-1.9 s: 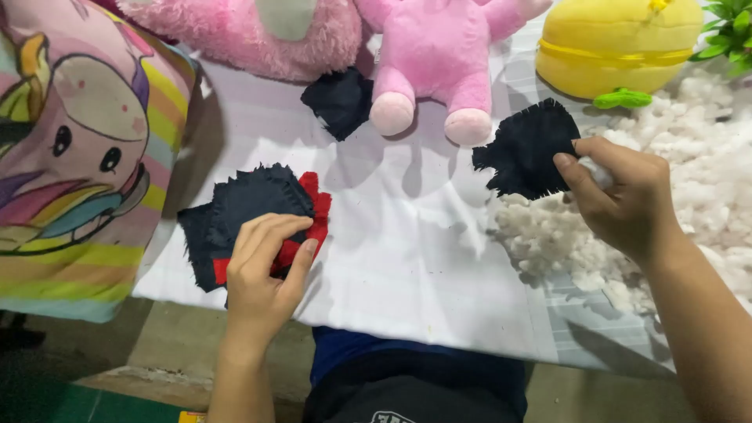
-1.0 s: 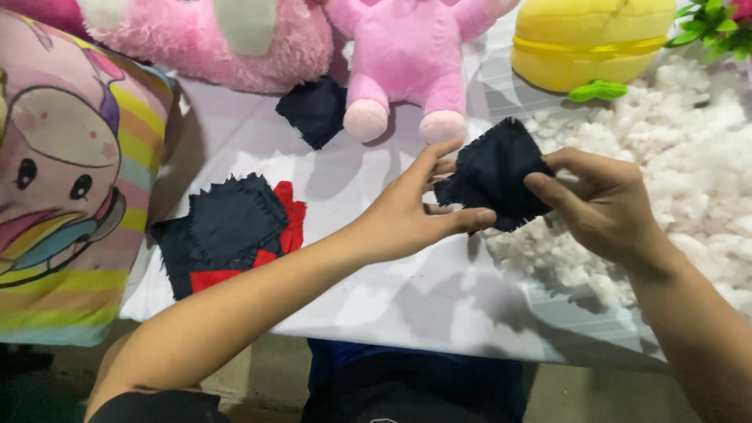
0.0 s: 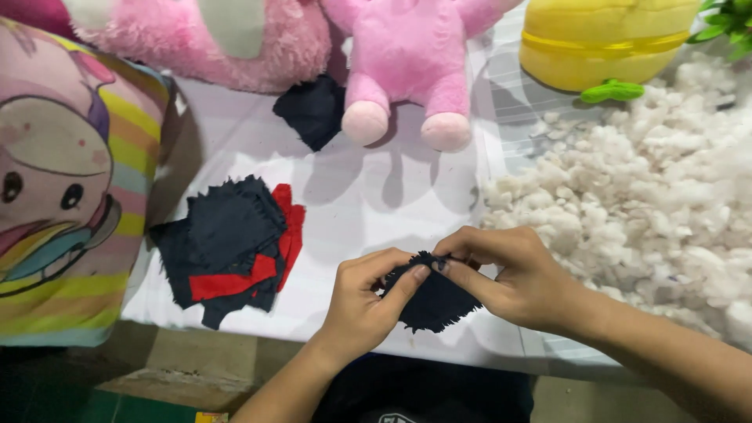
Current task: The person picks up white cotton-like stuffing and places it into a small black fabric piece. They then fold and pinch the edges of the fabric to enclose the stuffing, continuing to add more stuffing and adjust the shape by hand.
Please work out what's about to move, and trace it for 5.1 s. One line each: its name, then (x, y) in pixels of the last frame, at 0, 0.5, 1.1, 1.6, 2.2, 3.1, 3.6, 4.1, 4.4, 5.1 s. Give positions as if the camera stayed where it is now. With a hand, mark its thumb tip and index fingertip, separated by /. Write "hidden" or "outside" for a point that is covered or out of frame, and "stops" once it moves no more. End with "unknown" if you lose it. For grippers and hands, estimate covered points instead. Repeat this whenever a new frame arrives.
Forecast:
frayed black fabric piece: (432, 296) (229, 229) stops
left hand: (424, 270)/(429, 272) (190, 233)/(183, 225) (356, 221)/(348, 203) (528, 251)/(527, 237) (440, 264)/(440, 252) (394, 277)/(396, 264) (467, 223)/(471, 220) (522, 214)/(556, 167) (509, 212)/(528, 190) (511, 205)/(521, 193)
right hand: (442, 265)/(435, 269) (502, 225)/(481, 193) (589, 293)/(585, 269) (622, 276)/(629, 274) (595, 290)/(598, 288) (519, 318)/(524, 314) (552, 306)/(562, 264) (584, 185)/(578, 161) (564, 170)/(561, 157) (581, 171)/(571, 170)

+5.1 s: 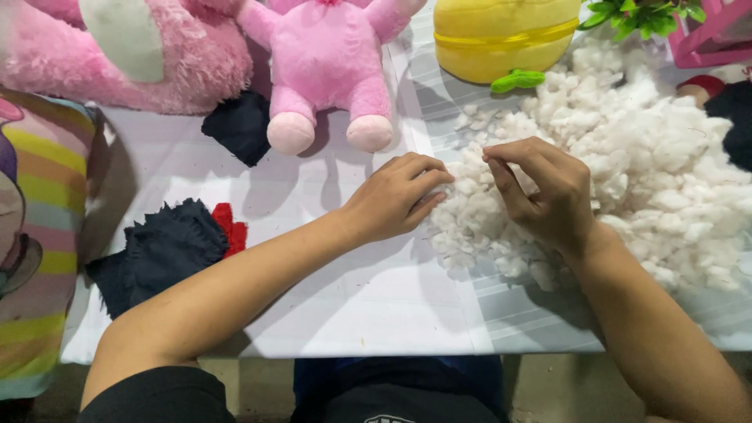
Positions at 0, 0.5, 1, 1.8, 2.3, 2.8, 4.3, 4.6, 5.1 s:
left hand: (441, 194)/(450, 182) (443, 194)/(448, 183) (442, 195)/(447, 185) (442, 196)/(448, 186) (442, 197)/(448, 186) (443, 199)/(447, 186) (444, 195)/(448, 183) (444, 195)/(447, 183) (451, 167)/(457, 160)
right hand: (491, 154)/(482, 154) (485, 152)/(482, 152) (484, 153)/(479, 153) (482, 155)/(479, 156) (483, 160)/(481, 158) (486, 156)/(482, 156) (487, 153)/(481, 154) (488, 149)/(484, 150) (509, 140)/(504, 135)

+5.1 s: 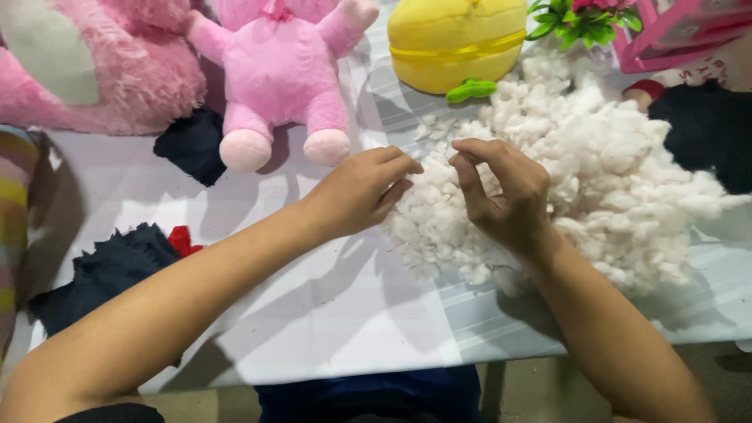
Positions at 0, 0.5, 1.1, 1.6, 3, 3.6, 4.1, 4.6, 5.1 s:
left hand: (408, 180)/(413, 174) (464, 197)/(467, 177) (390, 167)/(403, 168) (375, 187)/(395, 180) (417, 226)/(404, 225) (354, 302)/(348, 288) (274, 399)/(261, 360) (94, 366)/(101, 360) (109, 297)/(91, 263)
right hand: (457, 153)/(452, 148) (491, 137)/(492, 125) (459, 153)/(441, 150) (368, 223)/(367, 146) (484, 298)/(449, 229) (427, 256)/(401, 241) (381, 305)/(360, 301) (311, 389)/(265, 389) (314, 393)/(263, 378)

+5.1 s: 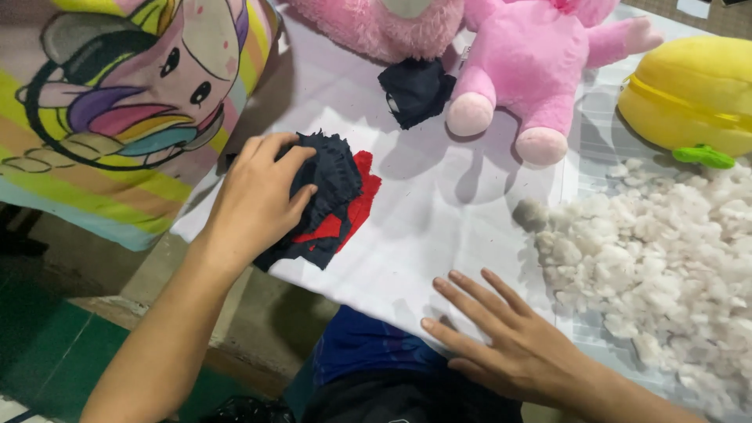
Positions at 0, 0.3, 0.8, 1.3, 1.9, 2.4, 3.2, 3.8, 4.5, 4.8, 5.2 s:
small black fabric pouch: (415, 90) (415, 90) (383, 94) (630, 231) (618, 218) (608, 222) (600, 223) (591, 223) (587, 213) (594, 225) (589, 235)
left hand: (308, 188)/(311, 152) (397, 123)/(372, 102) (376, 96)/(360, 96) (642, 222)/(604, 217) (623, 262)/(665, 210) (609, 240)/(648, 206) (600, 240)/(634, 211) (596, 251)/(638, 212) (595, 237)/(614, 219) (598, 257)/(632, 230) (601, 263)/(634, 229)
right hand: (449, 357)/(427, 323) (498, 320)/(497, 282) (640, 333)/(663, 303) (597, 281)/(659, 219) (619, 251)/(640, 234) (639, 230)/(650, 217) (623, 237)/(626, 232) (618, 238)/(617, 235) (652, 227)/(664, 220) (644, 221)/(647, 221) (624, 234)/(639, 234)

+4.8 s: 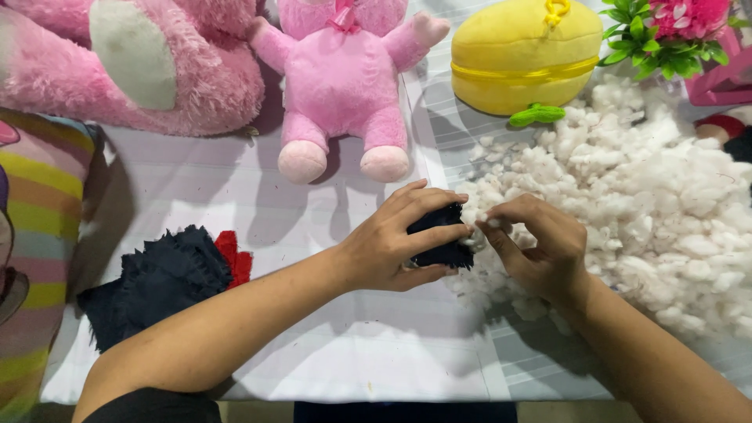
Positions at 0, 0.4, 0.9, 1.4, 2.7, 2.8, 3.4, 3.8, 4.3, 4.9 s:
small black fabric pouch: (439, 235) (438, 247) (434, 246) (433, 247) (433, 250) (434, 246) (436, 244) (433, 249) (433, 249) (434, 240)
tuft of white stuffing: (476, 230) (472, 223) (473, 222) (471, 227) (479, 216) (476, 219) (465, 233) (457, 242) hidden hidden
left hand: (457, 264)/(470, 230) (461, 269)/(472, 228) (459, 269)/(471, 236) (462, 272)/(477, 239) (463, 270)/(475, 227) (459, 269)/(470, 236) (458, 257)/(452, 245) (462, 269)/(462, 231) (460, 271)/(462, 231) (462, 268)/(462, 209)
right hand: (482, 214)/(482, 214) (475, 229)/(485, 227) (477, 221)/(471, 220) (476, 229)/(474, 225) (489, 213)/(487, 212) (524, 198)/(508, 204) (535, 213)/(494, 210) (466, 242)/(452, 249) (462, 258)/(452, 256) (474, 240)/(465, 242)

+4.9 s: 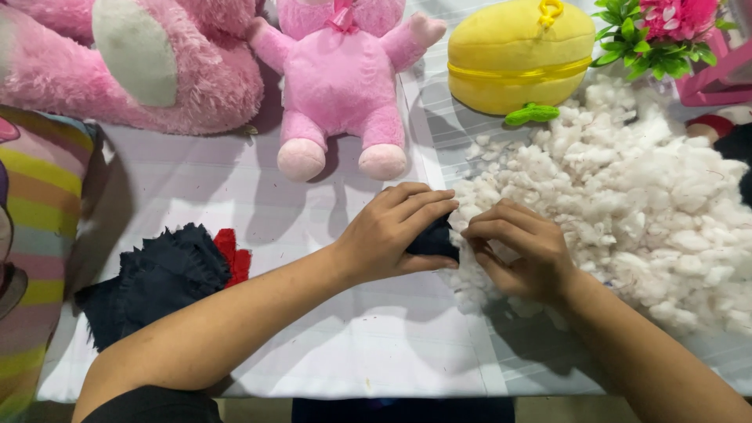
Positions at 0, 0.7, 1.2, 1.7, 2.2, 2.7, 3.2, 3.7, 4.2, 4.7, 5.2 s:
small black fabric pouch: (431, 236) (428, 236) (433, 255) (433, 246) (432, 252) (440, 251) (446, 240) (448, 242) (440, 224) (436, 227) (436, 232)
tuft of white stuffing: hidden (449, 236) (448, 244) (447, 253) hidden hidden hidden hidden hidden (447, 238) (441, 240)
left hand: (458, 264)/(458, 205) (455, 256)/(454, 204) (459, 287)/(465, 225) (454, 274)/(458, 213) (454, 279)/(461, 216) (460, 280)/(465, 210) (452, 250)/(463, 206) (456, 250)/(471, 225) (448, 242)/(471, 220) (449, 244)/(457, 221) (459, 252)/(445, 237)
right hand: (470, 236)/(462, 238) (461, 235)/(455, 237) (447, 251)/(452, 252) (533, 258)/(494, 219) (448, 250)/(451, 256) (460, 244)/(457, 244) (469, 239)/(459, 233) (464, 244)/(463, 245) (489, 224)/(489, 217) (520, 191)/(500, 201) (489, 216)/(480, 185)

